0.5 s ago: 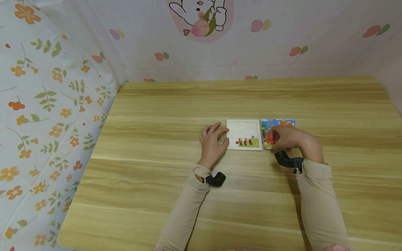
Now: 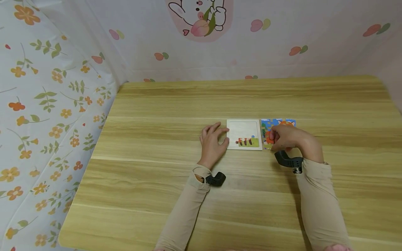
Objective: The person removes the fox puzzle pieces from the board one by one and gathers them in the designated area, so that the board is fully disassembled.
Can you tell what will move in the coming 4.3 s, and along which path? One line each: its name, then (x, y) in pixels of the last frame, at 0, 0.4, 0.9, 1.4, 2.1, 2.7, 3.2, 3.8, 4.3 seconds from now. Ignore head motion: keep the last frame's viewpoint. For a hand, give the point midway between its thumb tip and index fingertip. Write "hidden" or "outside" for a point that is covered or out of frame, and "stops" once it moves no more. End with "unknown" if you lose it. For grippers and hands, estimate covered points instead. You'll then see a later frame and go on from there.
right hand: (275, 146) (275, 140) (272, 135) (260, 137) (250, 144) (251, 143) (252, 142) (250, 143) (257, 139)

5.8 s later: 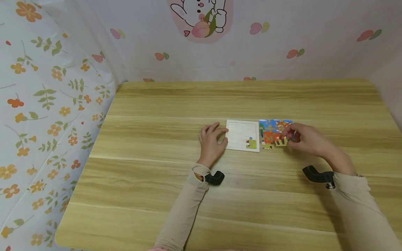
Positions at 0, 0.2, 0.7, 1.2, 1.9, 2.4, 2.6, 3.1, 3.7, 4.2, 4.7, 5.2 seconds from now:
right hand: (290, 141) (290, 143) (290, 146) (288, 146) (289, 145) (279, 145) (272, 146) (260, 146) (254, 146) stops

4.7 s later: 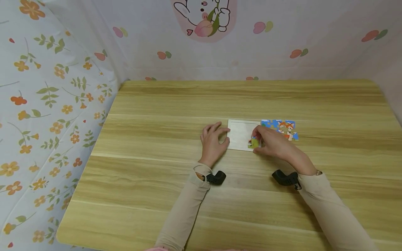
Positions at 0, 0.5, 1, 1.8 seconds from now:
green corner puzzle piece with blue tab: (254, 143) (254, 143) (264, 141) (297, 140)
right hand: (257, 145) (258, 144) (267, 143) (300, 140)

